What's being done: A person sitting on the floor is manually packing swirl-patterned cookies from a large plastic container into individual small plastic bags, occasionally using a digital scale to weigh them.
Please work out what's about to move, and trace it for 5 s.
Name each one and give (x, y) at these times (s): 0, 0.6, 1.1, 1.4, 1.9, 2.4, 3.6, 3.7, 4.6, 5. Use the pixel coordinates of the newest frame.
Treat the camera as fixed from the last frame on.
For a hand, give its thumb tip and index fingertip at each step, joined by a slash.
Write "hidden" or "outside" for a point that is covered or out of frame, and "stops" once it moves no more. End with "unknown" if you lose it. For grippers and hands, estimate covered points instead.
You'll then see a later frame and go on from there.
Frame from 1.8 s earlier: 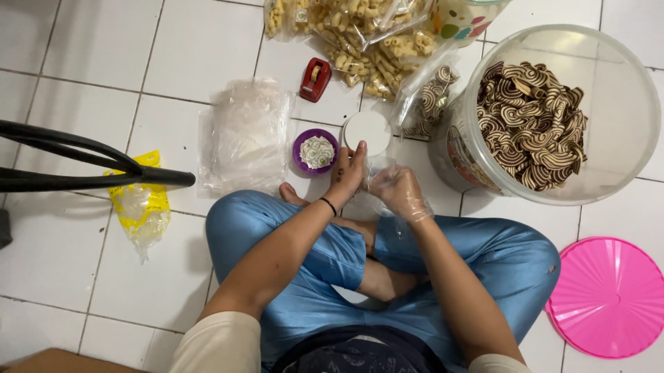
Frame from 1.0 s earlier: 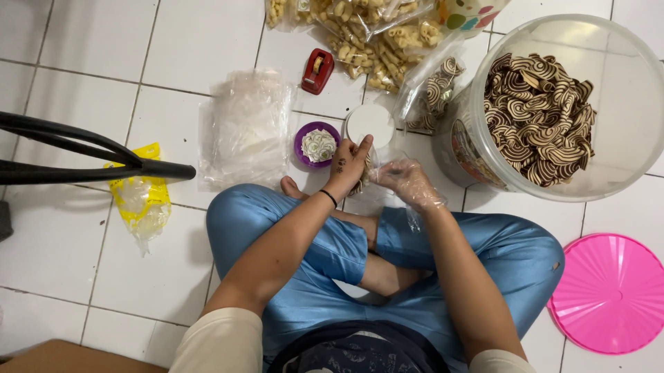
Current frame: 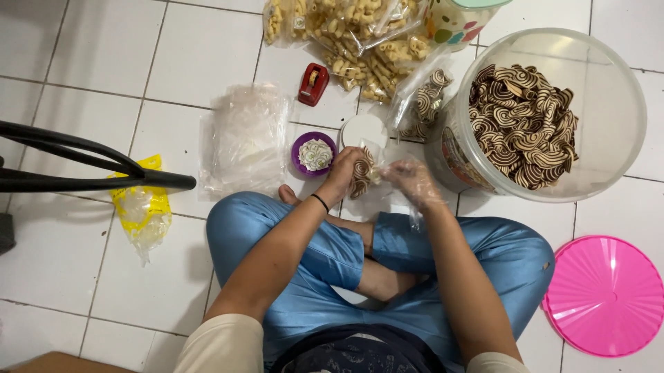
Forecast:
small clear plastic bag of swirl cookies: (366, 174) (371, 173) (371, 168) (363, 171) (376, 162) (364, 171) (372, 168) stops
left hand: (362, 152)/(365, 152) (374, 157)/(369, 150) (365, 147)/(365, 151) (368, 157)/(379, 169) (341, 130)/(371, 140) (352, 136)/(358, 137) (367, 145)/(366, 155) (369, 147)/(369, 154) (362, 136)/(362, 138) (358, 136)/(358, 140)
right hand: (382, 170)/(385, 168) (384, 171)/(388, 177) (409, 157)/(394, 151) (390, 175)/(425, 115) (399, 149)/(401, 155) (385, 165)/(384, 163) (402, 155)/(397, 153) (408, 152)/(401, 150) (399, 155)/(396, 156) (381, 179)/(381, 174)

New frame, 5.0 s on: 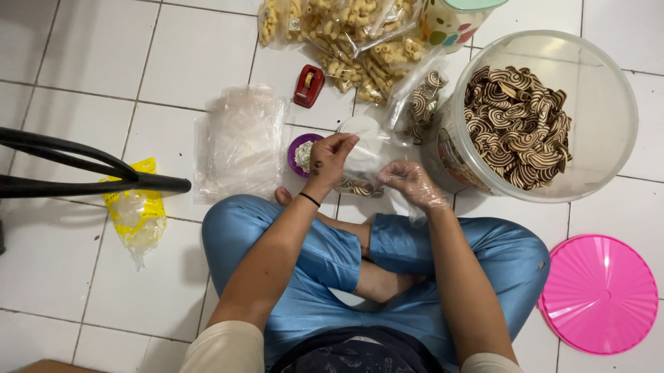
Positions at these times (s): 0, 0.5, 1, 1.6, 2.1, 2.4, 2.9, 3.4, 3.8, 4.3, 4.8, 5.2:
small clear plastic bag of swirl cookies: (367, 170) (378, 160) (381, 161) (369, 168) (381, 178) (382, 185) (373, 167) (377, 160) (369, 165) (373, 163) (371, 161) (376, 163)
left hand: (356, 138)/(356, 142) (371, 155)/(375, 154) (365, 146)/(368, 137) (354, 139)/(358, 133) (369, 176)/(369, 174) (374, 178)/(368, 182) (362, 144)/(359, 155) (358, 139)/(362, 139) (340, 128)/(348, 142) (352, 134)/(353, 153) (349, 130)/(355, 143) (366, 146)/(368, 149)
right hand: (379, 180)/(379, 176) (410, 153)/(411, 151) (409, 150)/(409, 155) (372, 179)/(374, 172) (388, 181)/(415, 132) (400, 164)/(404, 161) (406, 159)/(439, 128) (403, 151)/(400, 156) (406, 153)/(396, 156) (408, 154)/(405, 155) (407, 158)/(407, 156) (416, 157)/(416, 151)

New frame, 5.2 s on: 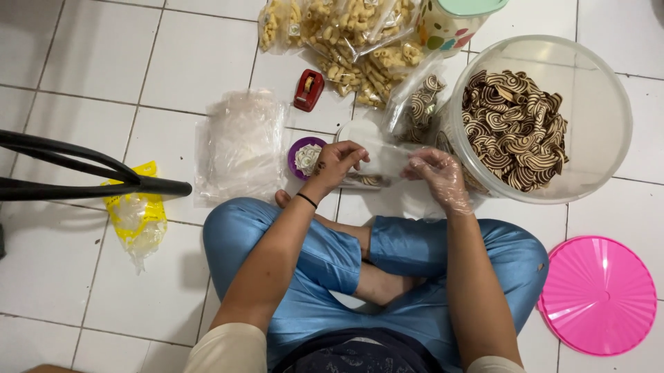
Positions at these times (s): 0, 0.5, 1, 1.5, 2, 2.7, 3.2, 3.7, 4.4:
small clear plastic bag of swirl cookies: (375, 168) (380, 172) (375, 172) (371, 169) (384, 169) (394, 177) (382, 168) stops
left hand: (365, 151)/(367, 155) (366, 160)/(372, 148) (354, 152)/(364, 149) (360, 151)/(361, 138) (369, 162)/(367, 139) (373, 163)/(372, 167) (361, 146)/(349, 166) (366, 151)/(369, 155) (368, 148)/(367, 165)
right hand: (414, 162)/(414, 156) (419, 158)/(417, 151) (417, 162)/(415, 156) (401, 164)/(404, 152) (404, 158)/(406, 158) (432, 147)/(435, 151) (425, 148)/(433, 150) (423, 153)/(427, 155) (409, 156)/(413, 157)

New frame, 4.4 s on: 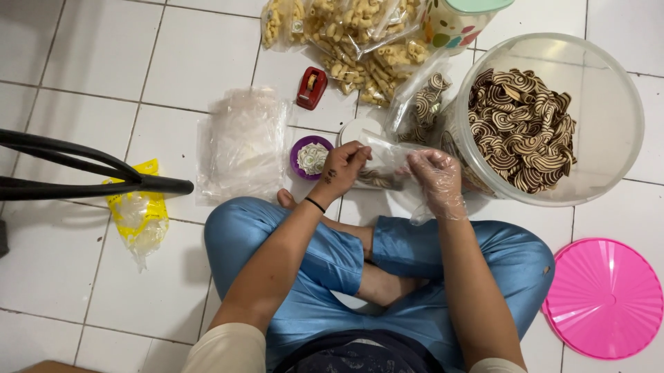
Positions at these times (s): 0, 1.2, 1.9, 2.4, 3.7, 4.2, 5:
small clear plastic bag of swirl cookies: (384, 166) (385, 160) (376, 161) (375, 178) stops
left hand: (369, 147)/(368, 163) (351, 134)/(355, 159) (357, 144)/(366, 142) (362, 160)/(368, 159) (362, 164)/(364, 160) (359, 158)/(361, 150) (357, 160)/(363, 156)
right hand: (411, 155)/(414, 156) (415, 145)/(409, 152) (400, 161)/(402, 149) (399, 167)/(400, 161) (401, 169)/(402, 164) (401, 170)/(406, 162) (405, 167)/(406, 163)

